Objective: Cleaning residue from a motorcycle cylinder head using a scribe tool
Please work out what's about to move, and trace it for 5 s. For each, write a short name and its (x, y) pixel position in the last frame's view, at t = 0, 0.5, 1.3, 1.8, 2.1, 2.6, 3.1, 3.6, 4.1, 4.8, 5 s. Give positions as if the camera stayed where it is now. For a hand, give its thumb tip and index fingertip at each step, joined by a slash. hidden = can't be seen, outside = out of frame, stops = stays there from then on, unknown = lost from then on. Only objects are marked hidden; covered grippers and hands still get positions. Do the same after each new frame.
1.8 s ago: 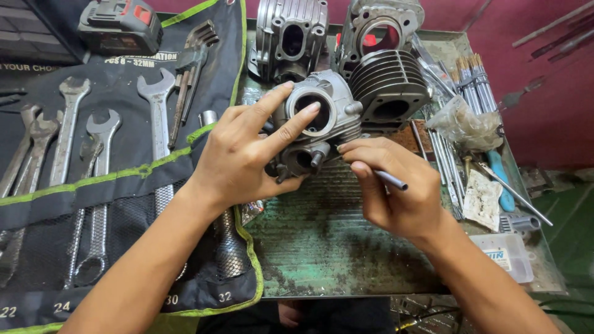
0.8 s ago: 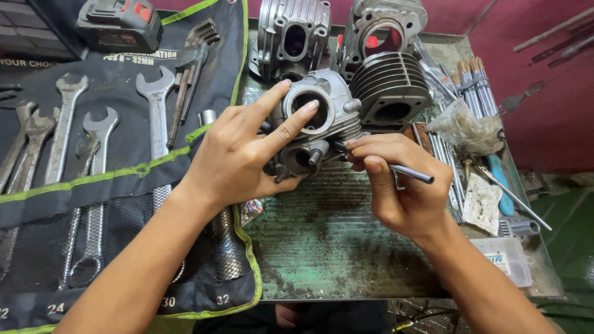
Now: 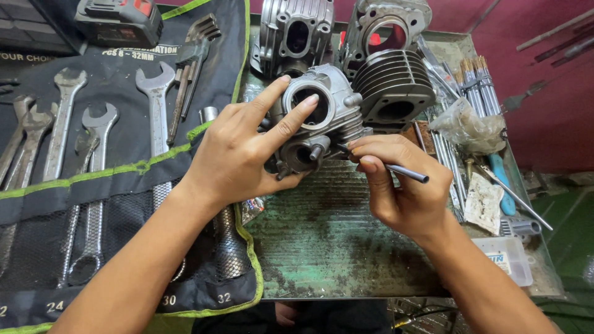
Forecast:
silver cylinder head with round opening: (313, 116) (314, 120) (325, 128) (318, 120) (312, 113) (301, 104) (288, 96) (286, 101) (288, 99) (292, 105) (290, 109)
slim silver scribe tool: (382, 164) (377, 168) (395, 168) (419, 165) (421, 161) (417, 156) (420, 156) (416, 165) (410, 166) (409, 156) (394, 152)
left hand: (307, 168)/(309, 101) (303, 170)/(313, 107) (311, 176)/(331, 121) (310, 175)/(317, 107) (306, 170)/(305, 93) (306, 156)/(291, 80) (311, 151)/(270, 74) (291, 173)/(268, 70) (284, 157)/(260, 47) (319, 163)/(269, 68) (305, 169)/(276, 60)
right hand: (368, 161)/(359, 154) (363, 164)/(353, 166) (380, 159)/(369, 169) (411, 159)/(402, 161) (412, 152)/(401, 159) (417, 152)/(398, 145) (432, 169)/(412, 141) (427, 177)/(408, 149) (420, 178)/(401, 150) (418, 160)/(401, 139) (403, 153)/(382, 140)

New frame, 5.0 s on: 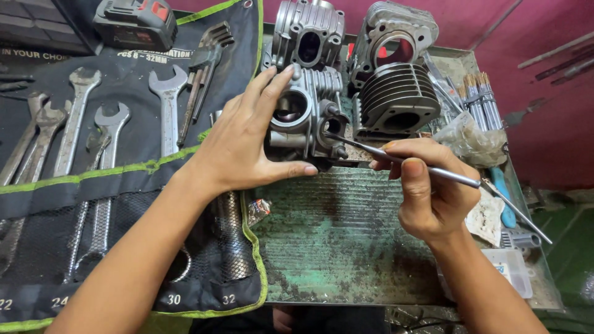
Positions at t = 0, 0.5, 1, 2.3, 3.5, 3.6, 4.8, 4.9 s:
slim silver scribe tool: (403, 161) (400, 154) (385, 162) (376, 169) (406, 156) (396, 157) (415, 152) (402, 151)
left hand: (314, 174)/(291, 68) (314, 161)/(291, 74) (314, 161)/(290, 75) (314, 160)/(290, 76) (314, 163)/(285, 68) stops
right hand: (412, 162)/(392, 148) (406, 154)/(398, 144) (384, 158)/(382, 154) (365, 177)/(363, 156) (415, 155)/(387, 152) (397, 158)/(377, 148) (424, 151)/(404, 146) (404, 152)/(385, 142)

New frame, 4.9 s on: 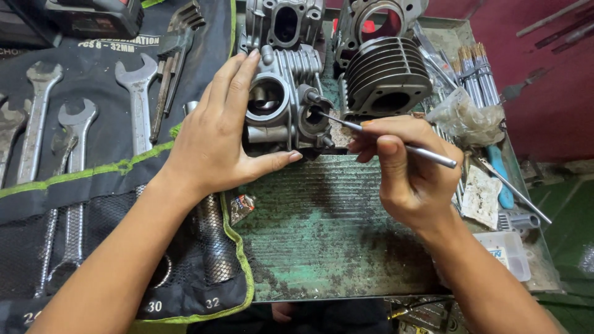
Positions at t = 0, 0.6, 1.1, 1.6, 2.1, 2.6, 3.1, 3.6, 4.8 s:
slim silver scribe tool: (385, 138) (367, 169) (385, 151) (354, 168) (372, 158) (393, 145) (381, 148) (376, 159) (394, 150)
right hand: (387, 139)/(367, 128) (356, 173)/(345, 157) (385, 148)/(364, 144) (344, 175)/(337, 154) (369, 161)/(353, 146) (405, 151)/(389, 134) (386, 151)/(372, 135) (375, 159)/(363, 145) (400, 149)/(367, 149)

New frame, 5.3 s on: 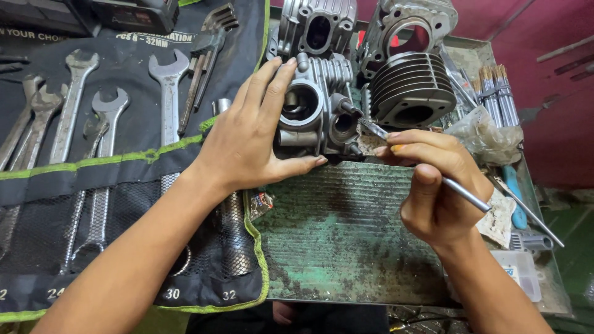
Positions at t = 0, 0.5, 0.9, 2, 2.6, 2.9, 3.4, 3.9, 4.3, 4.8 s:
slim silver scribe tool: (422, 164) (405, 168) (423, 170) (430, 161) (389, 177) (411, 174) (417, 167) (408, 179) (420, 168) (416, 175)
right hand: (428, 166)/(404, 150) (418, 184)/(375, 161) (436, 177)/(396, 166) (447, 171)/(406, 146) (375, 171)/(379, 158) (407, 173)/(381, 161) (412, 165)/(400, 150) (401, 177)/(382, 168) (418, 168)/(402, 151) (409, 171)/(386, 162)

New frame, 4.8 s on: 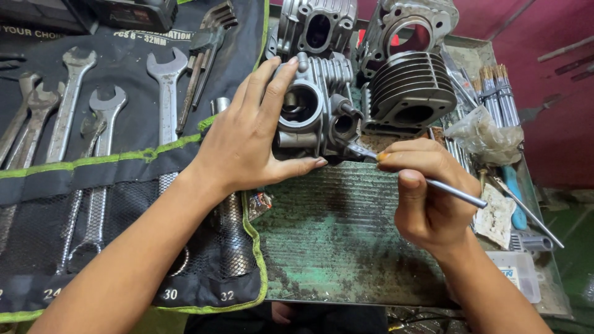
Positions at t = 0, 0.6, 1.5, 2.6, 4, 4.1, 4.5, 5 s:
slim silver scribe tool: (416, 175) (417, 165) (420, 175) (388, 176) (415, 179) (423, 174) (417, 160) (418, 173)
right hand: (409, 171)/(386, 162) (416, 162)/(403, 149) (418, 172)/(404, 158) (374, 175)/(377, 157) (410, 173)/(392, 167) (420, 167)/(401, 159) (412, 153)/(407, 148) (411, 168)/(391, 166)

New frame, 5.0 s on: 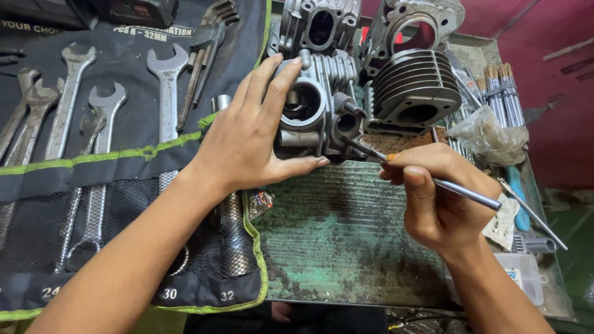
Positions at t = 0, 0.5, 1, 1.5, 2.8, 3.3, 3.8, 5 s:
slim silver scribe tool: (422, 173) (428, 161) (425, 184) (432, 162) (412, 177) (423, 179) (415, 174) (411, 188)
right hand: (415, 168)/(394, 165) (424, 155)/(409, 143) (423, 176)/(400, 170) (428, 151)/(418, 148) (400, 167)/(388, 160) (412, 165)/(395, 168) (405, 165)/(390, 160) (402, 186)/(399, 171)

